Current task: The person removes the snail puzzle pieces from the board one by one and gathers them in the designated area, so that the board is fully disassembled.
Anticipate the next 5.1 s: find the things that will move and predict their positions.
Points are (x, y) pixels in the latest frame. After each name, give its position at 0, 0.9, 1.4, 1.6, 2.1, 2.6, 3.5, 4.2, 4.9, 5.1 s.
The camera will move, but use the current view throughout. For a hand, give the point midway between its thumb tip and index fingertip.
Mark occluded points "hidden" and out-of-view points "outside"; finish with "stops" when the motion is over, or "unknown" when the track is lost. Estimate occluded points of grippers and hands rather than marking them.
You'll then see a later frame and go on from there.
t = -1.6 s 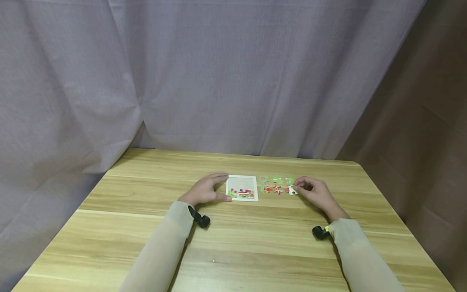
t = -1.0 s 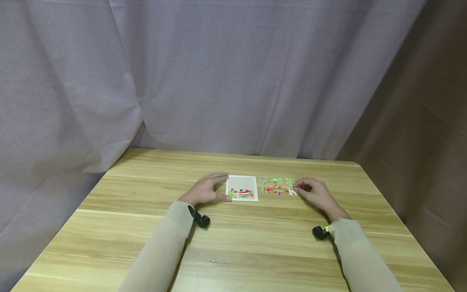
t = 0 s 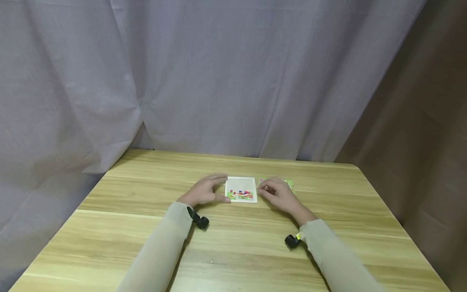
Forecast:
mostly green corner puzzle piece: (232, 195) (232, 195) (232, 194) (232, 193) (232, 193) (235, 191) (268, 198) (266, 204) stops
right hand: (266, 189) (239, 192) (238, 190) (238, 187) (237, 187) (241, 183) (274, 191) (271, 199) stops

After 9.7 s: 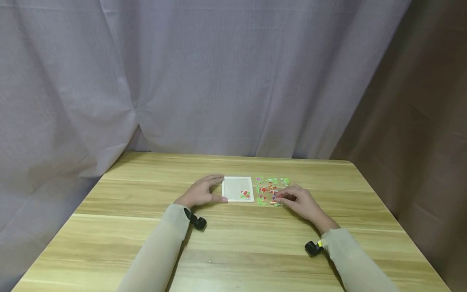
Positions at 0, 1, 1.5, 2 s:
right hand: (284, 198) (284, 198) (282, 195) (253, 191)

